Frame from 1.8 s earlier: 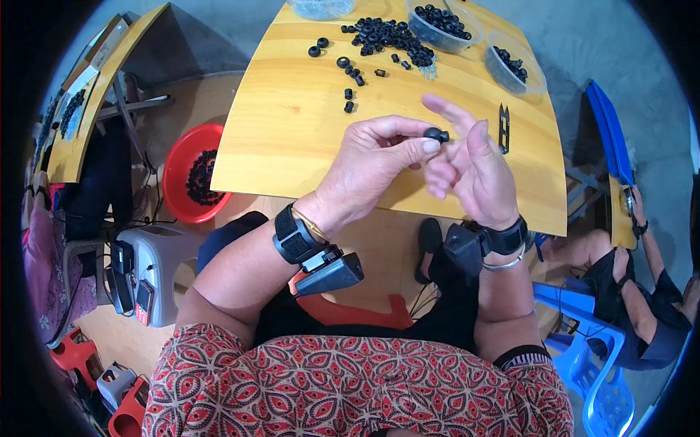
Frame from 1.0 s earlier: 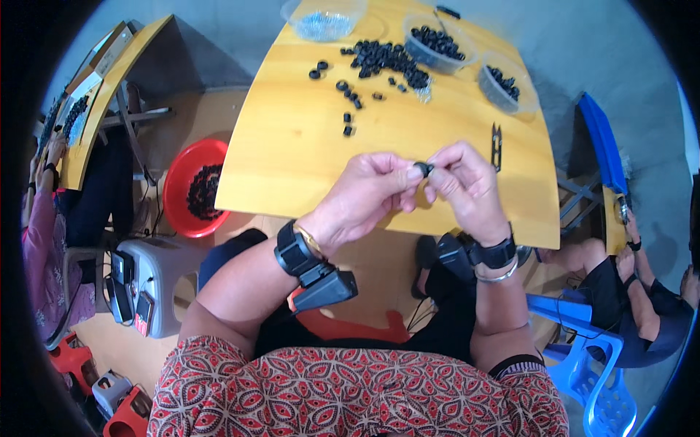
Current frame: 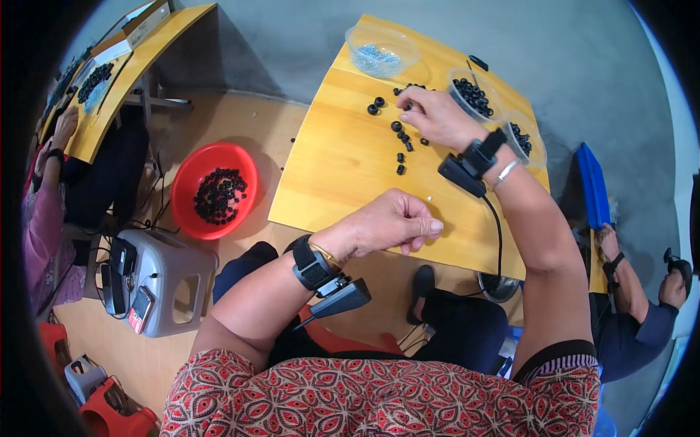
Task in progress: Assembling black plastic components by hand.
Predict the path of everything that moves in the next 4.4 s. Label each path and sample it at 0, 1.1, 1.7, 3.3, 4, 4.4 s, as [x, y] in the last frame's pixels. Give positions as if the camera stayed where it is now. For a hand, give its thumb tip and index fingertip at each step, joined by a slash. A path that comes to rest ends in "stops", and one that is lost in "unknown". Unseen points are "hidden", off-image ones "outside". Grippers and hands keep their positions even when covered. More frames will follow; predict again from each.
black round plastic shell: [373, 109] [421, 197] [416, 202] [415, 198] stops
left hand: [440, 226]/[431, 237] [419, 186]/[432, 191] [415, 193]/[430, 196] [417, 190]/[430, 191] [412, 187]/[418, 176] [412, 186]/[422, 183]
right hand: [405, 115]/[403, 105] [422, 151]/[417, 142] [489, 154]/[487, 148] [483, 157]/[480, 150] [469, 187]/[475, 173] [465, 181]/[468, 180]

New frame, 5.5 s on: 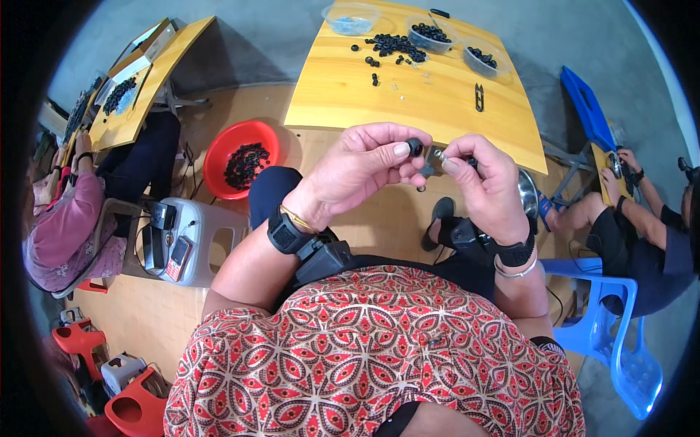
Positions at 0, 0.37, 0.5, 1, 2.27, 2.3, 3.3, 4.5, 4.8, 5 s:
black round plastic shell: [413, 146] [418, 159] [416, 162] [419, 171] [420, 159] [420, 159] [427, 162] [425, 162] [423, 170] [423, 172]
small black plastic plunger: [471, 163] hidden hidden hidden [452, 158] [452, 157] [452, 155] [439, 165] [435, 171] [434, 174]
small metal spring: [439, 154] [432, 166] [430, 170] hidden hidden hidden hidden hidden hidden hidden
left hand: [403, 144]/[427, 138] [412, 160]/[426, 152] [411, 163]/[424, 154] [417, 174]/[427, 169] [411, 156]/[427, 153] [412, 156]/[427, 153] [416, 160]/[433, 154] [418, 165]/[426, 155] [417, 169]/[425, 160] [419, 171]/[428, 162]
right hand: [448, 163]/[453, 156] [444, 170]/[447, 164] [441, 174]/[444, 168] [433, 176]/[441, 169] [460, 160]/[444, 146] [460, 161]/[445, 146] [462, 158]/[452, 142] [441, 167]/[446, 162] [438, 172]/[443, 169] [440, 173]/[442, 172]

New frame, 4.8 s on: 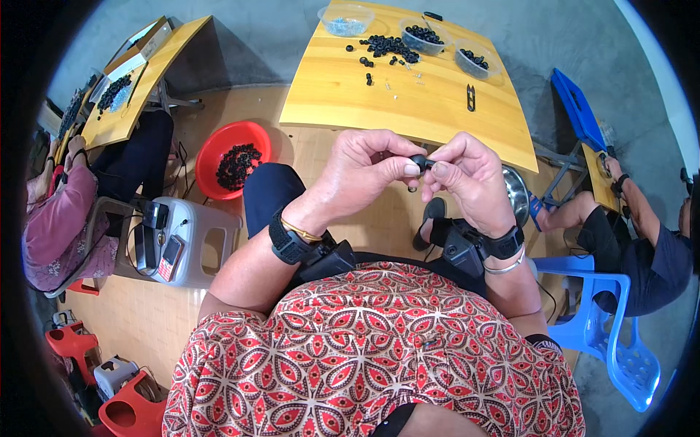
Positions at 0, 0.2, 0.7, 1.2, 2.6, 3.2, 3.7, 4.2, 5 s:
black round plastic shell: [418, 163] [418, 165] [419, 164] [416, 157] [422, 159] [422, 156] [444, 142] [435, 162] [438, 160]
left hand: [413, 162]/[420, 154] [414, 164]/[423, 156] [410, 162]/[418, 154] [410, 155]/[419, 147] [414, 162]/[390, 100] [418, 159]/[391, 99] [406, 169]/[393, 79] [457, 219]/[453, 116] [447, 219]/[446, 104]
right hand: [433, 165]/[438, 162] [435, 166]/[437, 166] [432, 169]/[437, 169] [422, 164]/[429, 166] [429, 172]/[398, 142] [432, 168]/[401, 146] [450, 156]/[420, 139] [417, 178]/[418, 155] [409, 169]/[425, 149]

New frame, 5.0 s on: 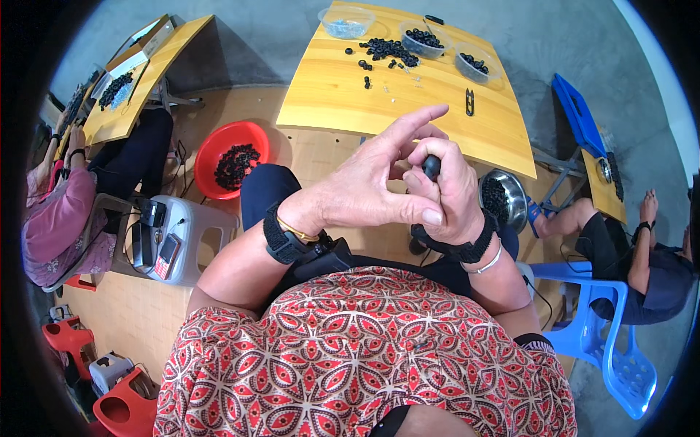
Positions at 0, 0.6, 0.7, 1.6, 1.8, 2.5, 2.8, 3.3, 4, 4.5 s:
black round plastic shell: [431, 166] [422, 165] [421, 166] [448, 154] [453, 158] [423, 165] [427, 163] [431, 167] [434, 125] [441, 96]
left hand: [437, 227]/[440, 109] [420, 157]/[412, 175] [415, 157]/[410, 175] [410, 150]/[412, 124] [435, 183]/[449, 131] [419, 173]/[429, 157] [425, 179]/[439, 149] [465, 208]/[449, 172] [462, 161]/[452, 101] [459, 114]/[449, 109]
right hand: [400, 175]/[418, 155] [403, 175]/[413, 147] [401, 177]/[410, 147] [482, 152]/[427, 154] [491, 142]/[430, 160] [448, 146]/[403, 168] [447, 149]/[411, 166] [412, 175]/[411, 163] [416, 131]/[417, 119] [425, 97]/[428, 93]

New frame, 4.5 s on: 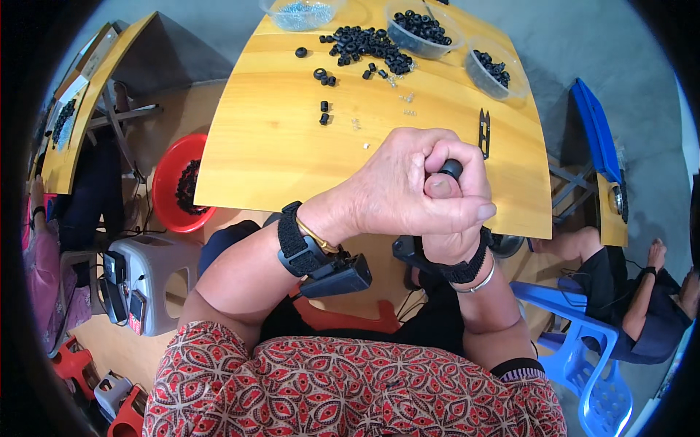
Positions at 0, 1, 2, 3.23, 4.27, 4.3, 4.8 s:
black round plastic shell: [452, 168] [431, 131] hidden [417, 134] stops
small black plastic plunger: hidden hidden [449, 131] [462, 129] [451, 135] [450, 136] [438, 141]
left hand: [478, 212]/[462, 195] [417, 117]/[438, 129] [392, 104]/[414, 118] [404, 123]/[428, 122] [403, 130]/[426, 117] [405, 131]/[426, 117] [418, 150]/[428, 124]
right hand: [422, 171]/[428, 155] [450, 121]/[430, 124] [455, 128]/[436, 121] [467, 131]/[459, 118] [454, 139]/[453, 123] [453, 141]/[453, 123] [437, 150]/[441, 128]

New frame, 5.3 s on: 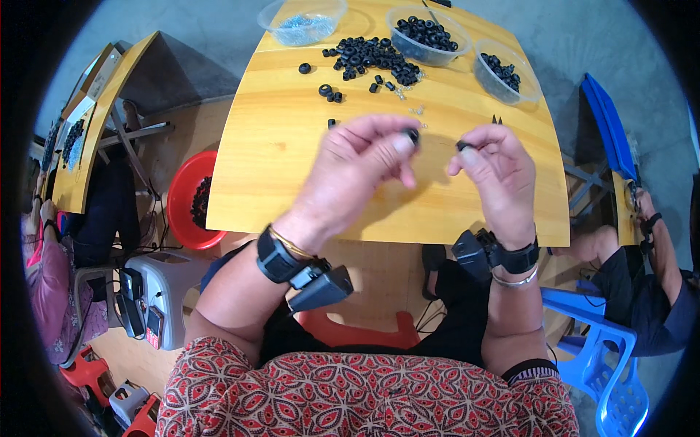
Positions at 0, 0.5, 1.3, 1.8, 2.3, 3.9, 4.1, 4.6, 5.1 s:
black round plastic shell: [410, 137] [350, 91] [384, 112] [405, 138] [411, 143] [417, 165] [415, 160] [422, 172] [427, 184]
small black plastic plunger: [463, 145] [466, 158] hidden hidden hidden hidden hidden hidden [464, 177]
small metal spring: hidden hidden [429, 150] [479, 143] [459, 153] [429, 170] [438, 162] hidden hidden
left hand: [404, 144]/[417, 123] [336, 88]/[356, 87] [368, 112]/[398, 96] [387, 136]/[412, 131] [404, 151]/[417, 124] [407, 160]/[419, 148] [404, 157]/[420, 146] [415, 173]/[425, 161] [420, 180]/[432, 171]
right hand: [466, 156]/[467, 138] [472, 143]/[465, 139] [436, 148]/[431, 148] [487, 140]/[478, 137] [463, 153]/[458, 151] [442, 173]/[444, 167] [451, 169]/[455, 162] [441, 179]/[445, 173] [436, 182]/[445, 175]

